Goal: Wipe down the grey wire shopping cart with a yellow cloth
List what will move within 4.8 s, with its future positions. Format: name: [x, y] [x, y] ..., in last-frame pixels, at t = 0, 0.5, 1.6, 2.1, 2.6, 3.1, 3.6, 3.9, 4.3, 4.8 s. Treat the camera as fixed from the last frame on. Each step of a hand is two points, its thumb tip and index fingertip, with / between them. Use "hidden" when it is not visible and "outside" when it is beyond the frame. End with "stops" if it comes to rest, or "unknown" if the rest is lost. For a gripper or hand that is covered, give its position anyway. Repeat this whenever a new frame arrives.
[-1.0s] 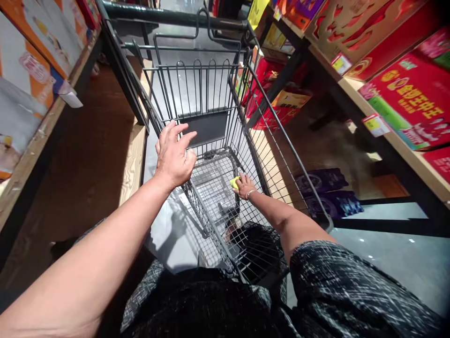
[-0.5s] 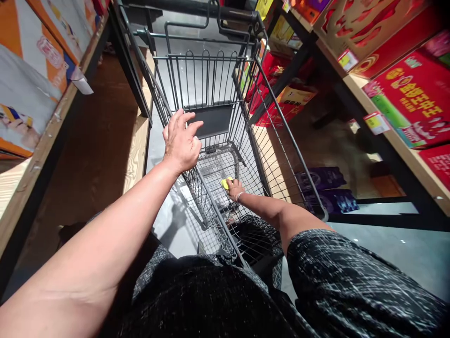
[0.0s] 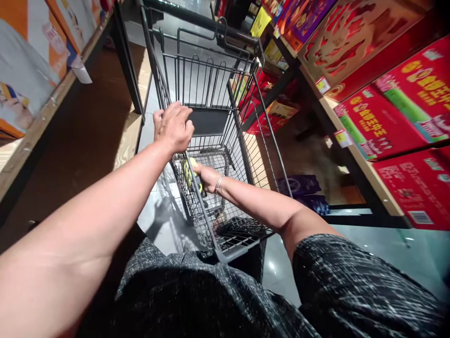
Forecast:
grey wire shopping cart: [210, 141] [208, 139] [211, 146] [209, 148] [212, 149] [215, 147] [220, 150] [226, 149] [235, 150] [237, 151]
yellow cloth: [192, 173] [195, 196] hidden hidden [221, 228] [240, 224] [243, 217] [219, 214] [234, 210] [282, 195]
left hand: [192, 121]/[196, 111] [195, 175]/[203, 162] [197, 169]/[207, 165] [200, 165]/[206, 165] [203, 172]/[211, 169] [201, 169]/[207, 166] [202, 169]/[207, 167] [213, 170]/[212, 172] [217, 153]/[214, 150] [249, 174]/[245, 160]
right hand: [189, 165]/[186, 167] [197, 203]/[199, 192] unknown

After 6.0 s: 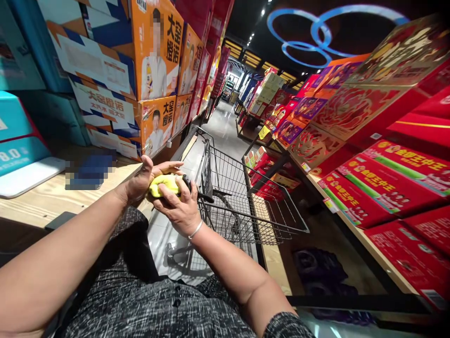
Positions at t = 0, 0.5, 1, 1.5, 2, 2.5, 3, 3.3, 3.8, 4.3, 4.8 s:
grey wire shopping cart: [231, 197] [230, 194] [233, 193] [231, 192] [232, 189] [231, 187] [225, 182] [221, 179] [218, 176] stops
yellow cloth: [164, 185] [209, 220] [181, 186] [223, 217] [207, 191] [237, 197] [199, 211] [205, 219] [203, 193] [209, 221] [212, 198]
left hand: [142, 153]/[183, 165] [180, 171]/[186, 169] [170, 184]/[181, 172] [173, 180]/[179, 168] [189, 190]/[196, 173] [200, 190]/[208, 182] [195, 183]/[197, 181] [191, 182]/[190, 177] [196, 187]/[202, 177] [194, 186]/[201, 178] [188, 184]/[195, 179]
right hand: [162, 208]/[150, 203] [209, 229]/[203, 228] [176, 200]/[168, 193] [224, 224]/[218, 219] [212, 200]/[208, 184] [239, 209]/[239, 194] [199, 220]/[193, 218] [203, 223]/[202, 226] [204, 201]/[198, 200] [208, 217]/[208, 222] [214, 208]/[207, 205]

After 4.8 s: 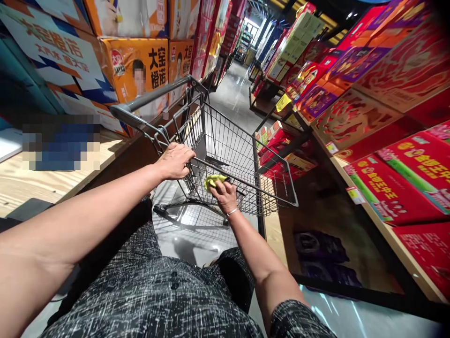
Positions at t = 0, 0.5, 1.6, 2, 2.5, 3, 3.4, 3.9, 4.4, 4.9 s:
grey wire shopping cart: [219, 160] [220, 157] [223, 157] [223, 156] [225, 157] [228, 159] [227, 157] [227, 156] [229, 154] [228, 152]
yellow cloth: [214, 181] [212, 195] [219, 166] [278, 196] [233, 173] [232, 196] [236, 201] [244, 207] [269, 188] [273, 187]
left hand: [185, 166]/[193, 159] [205, 177]/[215, 164] [206, 178]/[211, 167] [207, 176]/[217, 166] [221, 186]/[228, 172] [223, 182]/[230, 172] [220, 180]/[229, 171] [220, 180]/[228, 172] [224, 179]/[229, 172] [228, 181]/[236, 168]
right hand: [216, 192]/[208, 188] [216, 199]/[210, 194] [225, 175]/[219, 163] [283, 206]/[279, 191] [236, 184]/[233, 170] [234, 204]/[230, 199] [242, 204]/[238, 198] [245, 216]/[242, 206] [271, 196]/[272, 185] [274, 194]/[275, 185]

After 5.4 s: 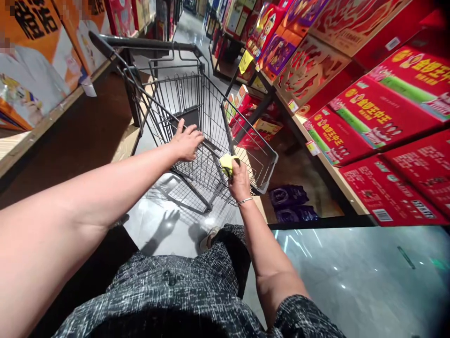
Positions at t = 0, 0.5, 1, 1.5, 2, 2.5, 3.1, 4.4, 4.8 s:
grey wire shopping cart: [200, 133] [207, 133] [208, 134] [206, 138] [205, 144] [210, 144] [220, 146] [215, 154] [210, 154]
yellow cloth: [229, 164] [210, 183] [222, 184] [200, 219] [212, 205] [206, 214] [198, 199] [162, 204] [163, 200]
left hand: [199, 156]/[206, 140] [213, 148]/[209, 147] [212, 151]/[207, 147] [201, 156]/[199, 151] [208, 194]/[217, 185] [214, 178]/[213, 175] [204, 183]/[202, 185] [175, 174]/[180, 171] [174, 175]/[174, 178]
right hand: [232, 177]/[229, 160] [210, 195]/[206, 190] [224, 195]/[219, 190] [200, 223]/[199, 224] [220, 216]/[209, 209] [203, 228]/[199, 224] [202, 210]/[194, 205] [165, 221]/[159, 216] unknown

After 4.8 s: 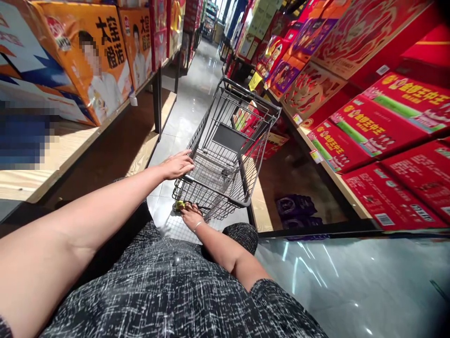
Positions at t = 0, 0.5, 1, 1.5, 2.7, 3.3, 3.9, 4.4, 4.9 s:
yellow cloth: [182, 188] [185, 182] [176, 178] [212, 201] [190, 195] [183, 182] [193, 190] [175, 206] [184, 178]
left hand: [194, 167]/[192, 171] [185, 161]/[185, 166] [185, 156]/[189, 164] [180, 157]/[179, 159] [183, 178]/[189, 174] [181, 174]/[186, 170] [186, 171]/[191, 165] [183, 171]/[184, 171] [177, 170]/[174, 169]

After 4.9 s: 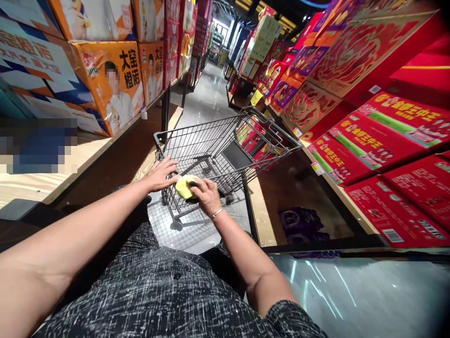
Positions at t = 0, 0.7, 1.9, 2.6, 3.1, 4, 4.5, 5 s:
grey wire shopping cart: [221, 158] [220, 160] [218, 155] [216, 155] [217, 155] [229, 172] [232, 179] [232, 180]
yellow cloth: [186, 186] [180, 183] [186, 188] [192, 162] [220, 161] [175, 185] [193, 187] [192, 200]
left hand: [179, 178]/[177, 177] [173, 172]/[176, 165] [181, 166]/[183, 165] [182, 181]/[181, 166] [178, 177]/[181, 164] [178, 153]/[182, 165] [180, 160]/[181, 168] [188, 168]/[190, 170]
right hand: [194, 193]/[188, 188] [183, 196]/[179, 186] [190, 193]/[185, 192] [199, 170]/[194, 158] [223, 168]/[222, 165] [179, 194]/[174, 192] [196, 195]/[192, 191] [191, 209]/[188, 207]

